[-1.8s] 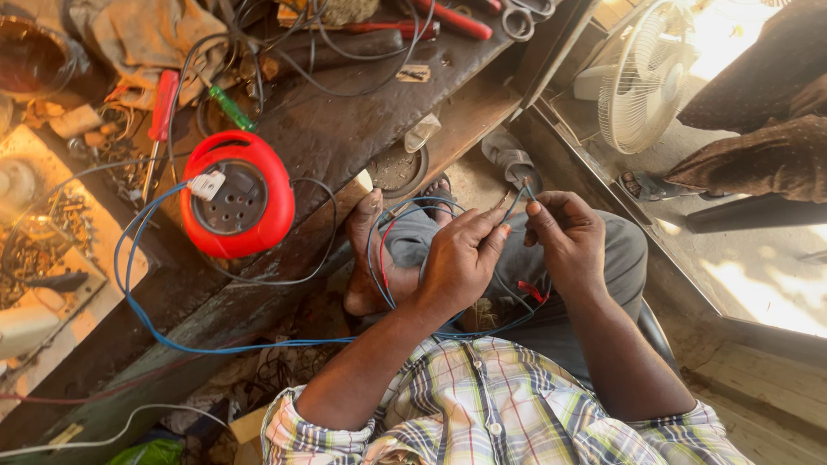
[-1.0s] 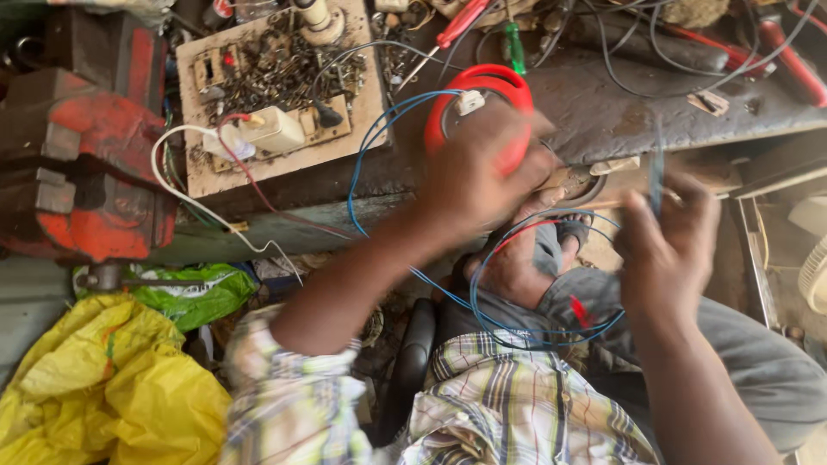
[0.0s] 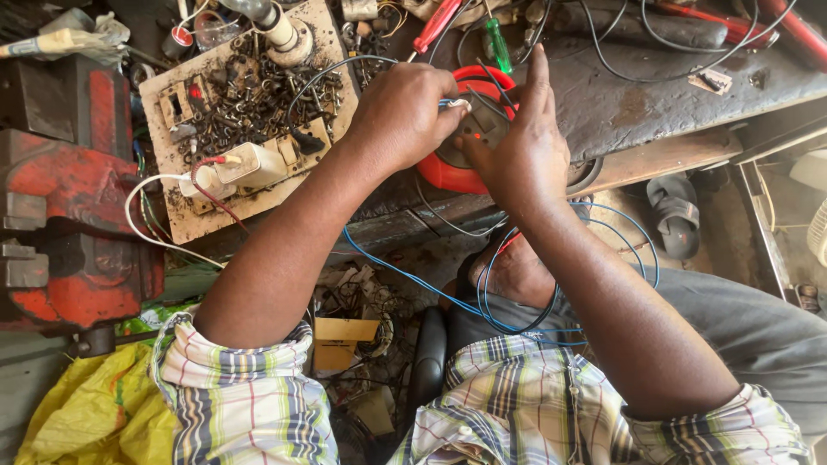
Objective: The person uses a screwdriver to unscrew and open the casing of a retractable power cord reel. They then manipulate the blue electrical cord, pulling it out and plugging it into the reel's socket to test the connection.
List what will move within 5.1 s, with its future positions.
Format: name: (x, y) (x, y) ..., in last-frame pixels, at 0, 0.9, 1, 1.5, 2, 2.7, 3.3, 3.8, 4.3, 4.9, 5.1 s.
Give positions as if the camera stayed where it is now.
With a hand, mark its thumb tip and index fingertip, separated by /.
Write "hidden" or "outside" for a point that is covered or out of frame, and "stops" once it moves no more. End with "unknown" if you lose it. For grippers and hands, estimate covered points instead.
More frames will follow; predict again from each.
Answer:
red retractable cord reel: (472, 132) (487, 128) (487, 128) (487, 128) (487, 128) (487, 128) (487, 128) (487, 128) (492, 130) (489, 127) (482, 122)
blue electrical cord with white plug: (483, 300) (495, 293) (499, 294) (530, 307) (535, 328) (552, 319) (538, 320) (518, 319) (493, 321) (479, 318) (476, 318)
left hand: (464, 106)/(448, 98) (449, 124)/(448, 101) (452, 128)/(454, 108) (459, 137)/(454, 140) (470, 143)/(456, 148) (597, 256)/(589, 239) (529, 176)/(482, 109) (518, 183)/(466, 118) (501, 186)/(481, 163) (499, 189)/(482, 128) (490, 187)/(474, 127)
right hand: (463, 147)/(550, 48) (533, 148)/(590, 82) (544, 159)/(608, 99) (596, 227)/(676, 164) (641, 255)/(701, 202) (710, 257)/(722, 226) (661, 258)/(677, 225) (610, 224)/(621, 192) (543, 189)/(555, 158) stops

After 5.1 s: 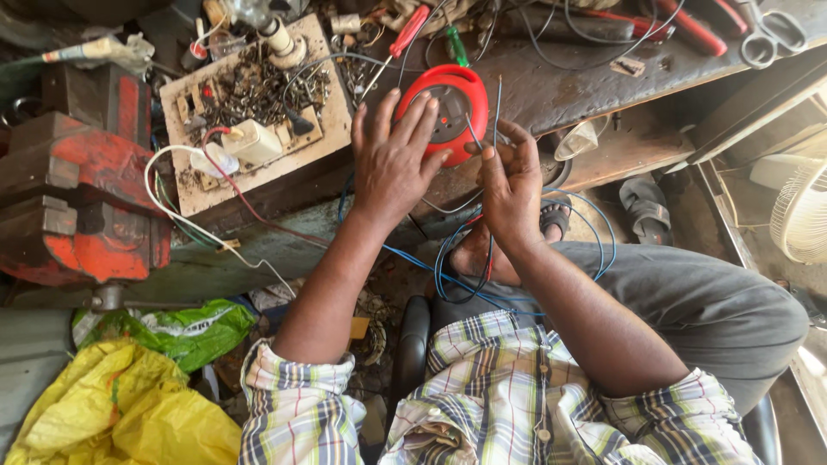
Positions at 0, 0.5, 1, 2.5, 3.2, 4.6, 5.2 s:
blue electrical cord with white plug: (439, 269) (448, 270) (449, 264) (438, 278) (427, 290) (435, 295) (422, 301)
left hand: (446, 152)/(430, 101) (474, 168)/(465, 149) (466, 152)/(467, 153) (440, 170)/(439, 177) (434, 187)/(430, 193) (445, 207)/(442, 206) (447, 215)/(442, 212)
right hand: (486, 147)/(497, 122) (482, 159)/(490, 138) (524, 180)/(523, 168) (472, 205)/(470, 196) (450, 225)/(451, 203) (463, 238)/(460, 216) (431, 128)/(424, 121)

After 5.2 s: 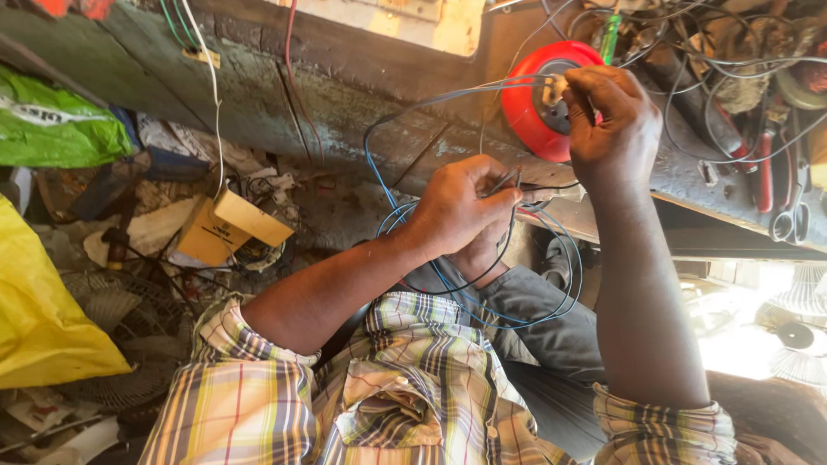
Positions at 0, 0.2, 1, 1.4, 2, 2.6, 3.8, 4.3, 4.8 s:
blue electrical cord with white plug: (437, 267) (441, 267) (518, 215) (548, 224) (562, 236) (571, 265) (554, 253) (547, 256) (560, 262)
left hand: (516, 195)/(507, 187) (517, 200)/(509, 191) (531, 202)/(528, 186) (572, 207)/(564, 189) (572, 222)/(567, 216) (628, 215)/(624, 210) (619, 94)/(634, 71) (596, 109)/(624, 95) outside
right hand: (569, 93)/(571, 80) (571, 94)/(573, 80) (580, 98)/(587, 63) (611, 78)/(624, 64) (637, 90)/(639, 68) (611, 240)/(602, 217) (619, 262)/(606, 258) (624, 173)/(614, 166) (626, 170)/(611, 182)

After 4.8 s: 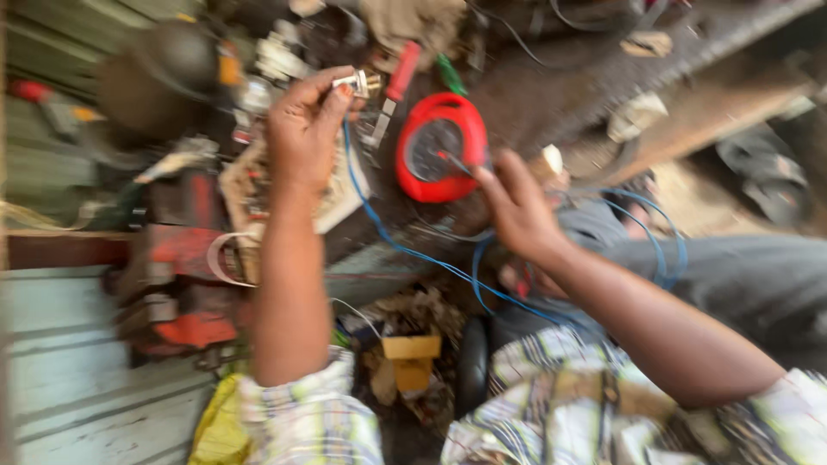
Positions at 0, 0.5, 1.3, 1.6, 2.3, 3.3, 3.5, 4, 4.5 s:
blue electrical cord with white plug: (476, 278) (459, 264) (460, 271) (462, 275) (471, 268) (440, 282) (441, 281) (472, 313) (454, 293)
left hand: (347, 86)/(351, 68) (412, 102)/(421, 88) (405, 130)/(399, 126) (410, 132)/(401, 133) (435, 147)/(399, 97) (518, 233)/(526, 230) (525, 231)/(536, 230) (515, 222)/(508, 209) (415, 151)/(401, 116)
right hand: (477, 169)/(487, 179) (519, 130)/(509, 131) (563, 197)/(558, 200) (564, 200)/(560, 201) (561, 202)/(554, 205) (548, 223)/(547, 210) (556, 219)/(556, 210) (586, 232)/(583, 242) (587, 237)/(585, 249)

